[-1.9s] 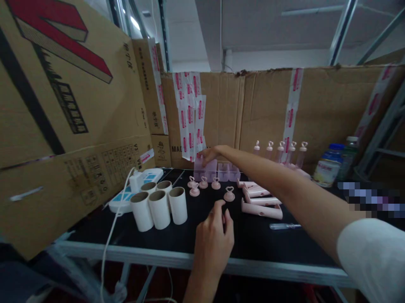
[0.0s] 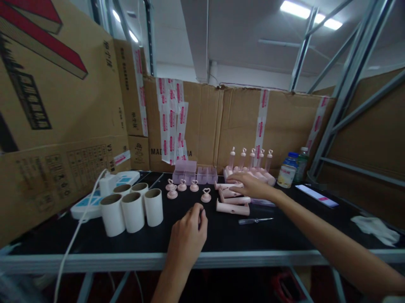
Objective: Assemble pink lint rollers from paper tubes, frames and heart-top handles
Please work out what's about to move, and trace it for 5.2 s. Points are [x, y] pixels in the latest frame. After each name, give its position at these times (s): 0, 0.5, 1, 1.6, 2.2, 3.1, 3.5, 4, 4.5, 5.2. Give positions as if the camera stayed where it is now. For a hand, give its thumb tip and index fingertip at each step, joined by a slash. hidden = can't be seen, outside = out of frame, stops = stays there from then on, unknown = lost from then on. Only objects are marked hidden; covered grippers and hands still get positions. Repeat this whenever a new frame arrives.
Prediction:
pink lint roller with heart-top handle: [230, 167] [230, 167] [230, 167] [233, 167] [233, 160] [214, 200] [214, 200] [216, 206] [217, 208] [215, 203]
translucent purple roller cover: [228, 175] [228, 175] [228, 175] [231, 176] [231, 170] [211, 217] [211, 218] [213, 224] [213, 226] [212, 221]
left hand: [202, 213]/[205, 216] [208, 217]/[209, 220] [209, 216]/[209, 221] [211, 218]/[210, 221] [211, 218]/[210, 222] [226, 229]/[209, 188] [222, 236]/[209, 191] [226, 242]/[209, 197] [228, 243]/[208, 199] [227, 239]/[207, 197]
right hand: [232, 187]/[226, 181] [262, 183]/[257, 180] unknown

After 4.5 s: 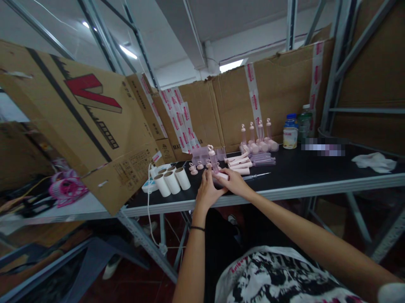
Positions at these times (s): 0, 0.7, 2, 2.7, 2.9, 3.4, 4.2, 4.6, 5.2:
right hand: [219, 177]/[217, 173] [219, 176]/[217, 171] [221, 174]/[219, 169] [221, 173]/[221, 170] [220, 174]/[220, 169] [221, 175]/[219, 170] [222, 174]/[220, 171] [223, 173]/[221, 171] [225, 171]/[223, 171]

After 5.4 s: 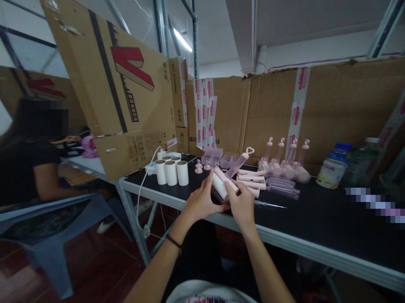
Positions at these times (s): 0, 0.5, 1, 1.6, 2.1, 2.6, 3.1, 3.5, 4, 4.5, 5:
pink lint roller with heart-top handle: [226, 178] [226, 179] [224, 180] [225, 178] [223, 177] [223, 177] [222, 177] [222, 176] [230, 173] [248, 171] [223, 184]
translucent purple roller cover: [218, 190] [218, 190] [217, 191] [219, 189] [216, 190] [216, 190] [216, 190] [215, 189] [217, 191] [216, 183] [215, 183]
left hand: [228, 208]/[212, 169] [227, 208]/[213, 170] [226, 207]/[214, 171] [225, 205]/[214, 172] [222, 203]/[213, 172] [222, 202]/[213, 176] [222, 203]/[214, 178] [222, 202]/[211, 176] [226, 204]/[210, 171] [215, 189]/[211, 168] [212, 180]/[213, 175]
right hand: [228, 183]/[227, 181] [225, 184]/[226, 182] [223, 187]/[225, 181] [224, 187]/[226, 180] [225, 188]/[225, 177] [225, 189]/[224, 178] [225, 188]/[224, 178] [224, 187]/[223, 177] [231, 185]/[233, 174] [244, 185]/[247, 173] [222, 203]/[221, 186]

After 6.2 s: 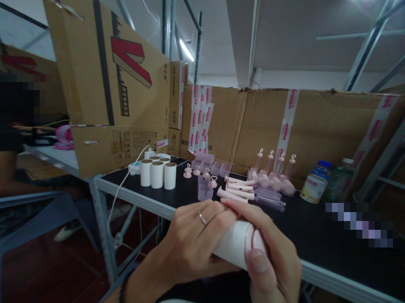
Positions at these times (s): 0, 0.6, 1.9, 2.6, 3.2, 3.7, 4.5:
pink lint roller with heart-top handle: [239, 242] [234, 230] [235, 233] [236, 230] [247, 226] [241, 226] [239, 236]
left hand: [252, 254]/[241, 225] [243, 244]/[233, 216] [251, 251]/[235, 213] [255, 254]/[242, 210] [257, 253]/[251, 206] [253, 243]/[245, 212] [260, 255]/[243, 221]
right hand: [248, 253]/[231, 207] [244, 231]/[232, 200] [248, 231]/[235, 212] [247, 233]/[237, 208] [249, 229]/[250, 223] [251, 219]/[239, 217] [247, 221]/[242, 241]

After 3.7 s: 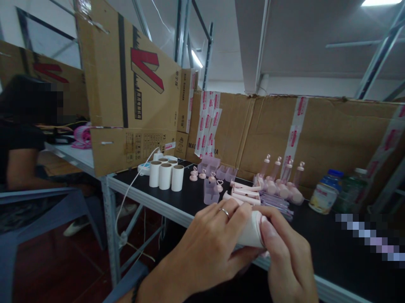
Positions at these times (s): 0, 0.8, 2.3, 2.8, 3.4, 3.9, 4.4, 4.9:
pink lint roller with heart-top handle: [251, 231] [249, 240] [249, 236] [251, 238] [246, 236] [244, 227] [222, 215] [217, 215]
left hand: [262, 249]/[255, 217] [270, 260]/[253, 225] [255, 254]/[248, 216] [264, 259]/[250, 218] [262, 265]/[236, 204] [243, 223]/[229, 198] [221, 216]/[215, 183] [222, 205]/[217, 180]
right hand: [262, 224]/[248, 221] [258, 225]/[252, 245] [268, 223]/[247, 220] [274, 222]/[249, 225] [290, 226]/[259, 216] [296, 223]/[264, 198] [270, 227]/[246, 200] [254, 227]/[238, 198]

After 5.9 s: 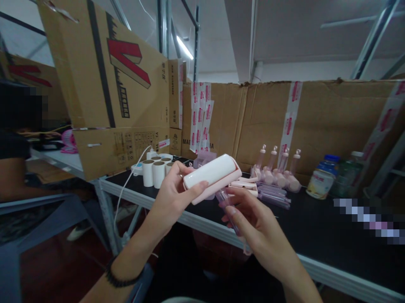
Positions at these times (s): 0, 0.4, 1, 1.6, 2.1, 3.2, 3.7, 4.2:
pink lint roller with heart-top handle: [217, 185] [215, 192] [233, 223] [229, 225] [227, 222] [223, 214] [229, 203] [229, 203]
left hand: [208, 183]/[194, 175] [227, 197]/[217, 185] [243, 226]/[236, 213] [236, 219]/[230, 213] [234, 216]/[229, 216] [230, 215]/[228, 208] [225, 212]/[234, 190] [223, 208]/[231, 200]
right hand: [229, 207]/[225, 190] [237, 212]/[227, 199] [235, 223]/[224, 203] [239, 225]/[225, 195] [238, 220]/[224, 199] [234, 207]/[226, 202] [235, 200]/[233, 197] [241, 203]/[237, 197]

